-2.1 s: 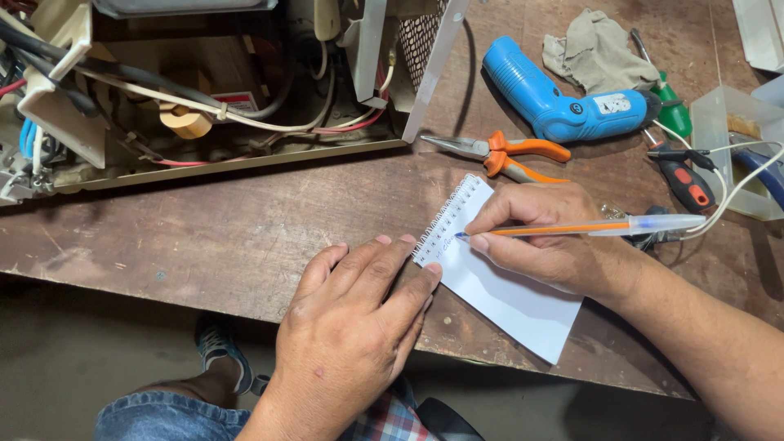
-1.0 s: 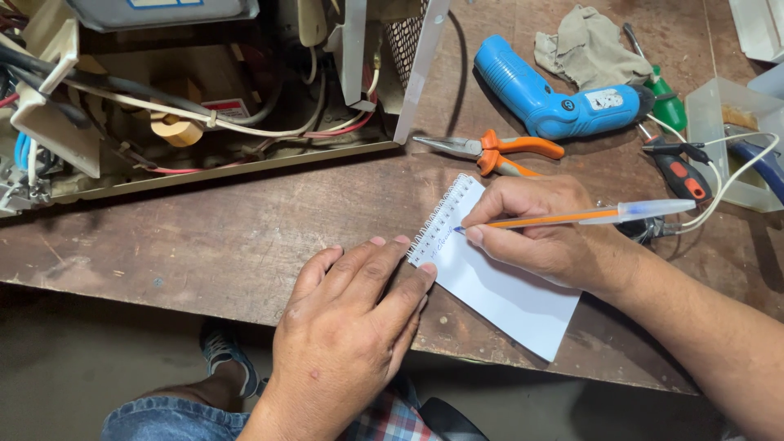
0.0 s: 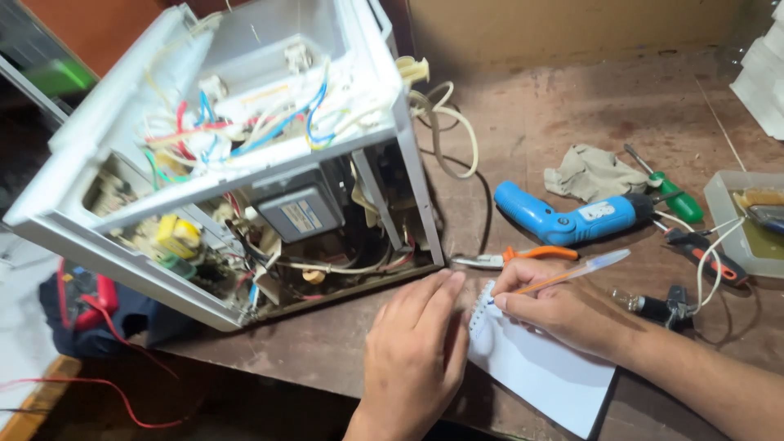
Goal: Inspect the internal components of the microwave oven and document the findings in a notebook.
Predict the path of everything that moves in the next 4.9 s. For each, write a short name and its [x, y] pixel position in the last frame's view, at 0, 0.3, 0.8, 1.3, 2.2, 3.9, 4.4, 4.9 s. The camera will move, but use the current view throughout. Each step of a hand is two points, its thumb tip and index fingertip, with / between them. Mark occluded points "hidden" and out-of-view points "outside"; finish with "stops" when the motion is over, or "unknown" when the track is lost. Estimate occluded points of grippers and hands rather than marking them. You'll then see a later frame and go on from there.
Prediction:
orange ballpoint pen with clear cap: [561, 277] [547, 285] [530, 287] [532, 308] [566, 268] [557, 275] [558, 282] [563, 274]
white microwave oven without its cover: [239, 165] [239, 165] [264, 149] [222, 154] [260, 210] stops
left hand: [466, 316]/[459, 279] [447, 251]/[422, 211] [421, 200]/[392, 218] [309, 274]/[284, 296] [491, 378]/[475, 350] unknown
right hand: [497, 302]/[500, 311] [494, 305]/[498, 310] [493, 304]/[489, 304] [493, 314]/[495, 317] [497, 287]/[500, 292] [494, 296]/[493, 298] [492, 299]/[493, 303] [494, 295]/[489, 292]

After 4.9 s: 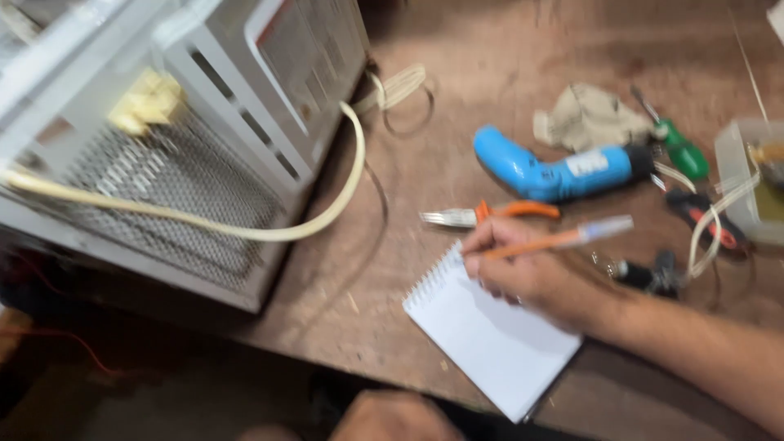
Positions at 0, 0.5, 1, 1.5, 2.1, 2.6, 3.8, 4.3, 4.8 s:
orange ballpoint pen with clear cap: [548, 243] [544, 267] [542, 268] [541, 268] [541, 264] [540, 261] [528, 266] stops
left hand: outside [474, 324]/[444, 278] [474, 326]/[446, 308] stops
right hand: [469, 263]/[465, 259] [475, 287]/[470, 282] [473, 288]/[471, 286] [472, 285]/[468, 285] [473, 283]/[470, 284] [471, 280]/[470, 281] [470, 284]/[472, 292] stops

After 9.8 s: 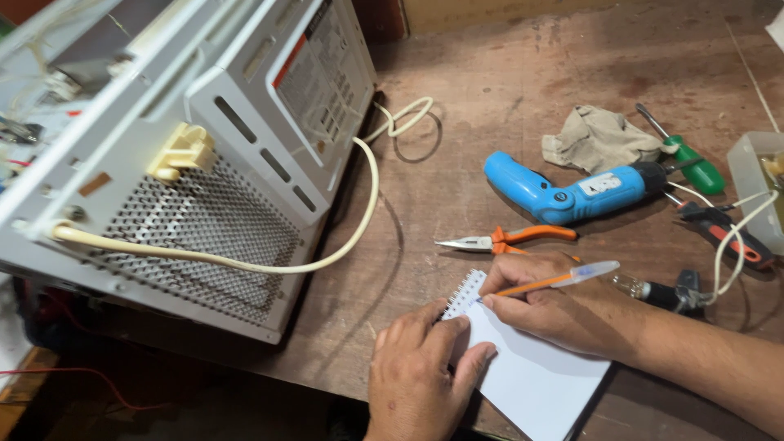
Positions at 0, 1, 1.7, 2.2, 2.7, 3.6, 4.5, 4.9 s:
orange ballpoint pen with clear cap: [548, 282] [564, 272] [566, 266] [566, 257] [559, 263] stops
right hand: [492, 303]/[494, 308] [498, 295]/[497, 298] [497, 288]/[500, 296] stops

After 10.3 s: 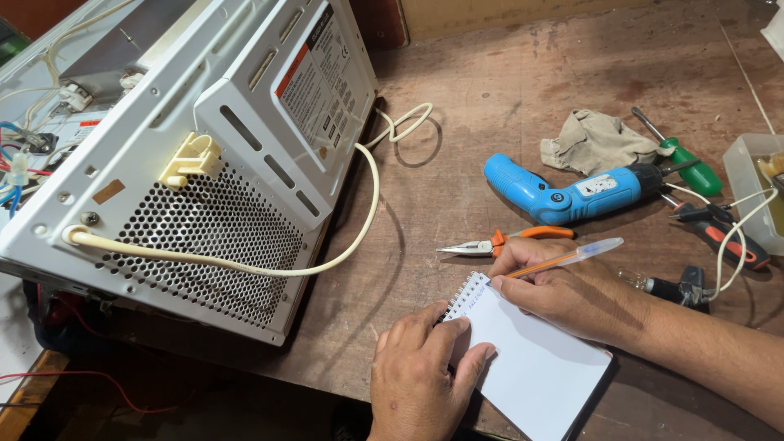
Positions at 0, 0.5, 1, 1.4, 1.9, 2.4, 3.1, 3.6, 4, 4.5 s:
orange ballpoint pen with clear cap: [554, 262] [554, 262] [555, 262] [555, 262] [557, 262] [538, 265] [527, 262] [568, 249] [576, 250] [574, 254]
left hand: [491, 350]/[464, 330] [491, 350]/[463, 332] [490, 350]/[463, 331] [490, 350]/[464, 331] [489, 351]/[464, 331] [460, 331]/[445, 301] [455, 327]/[443, 301] [465, 328]/[450, 297] [472, 326]/[457, 298] [473, 328]/[457, 299]

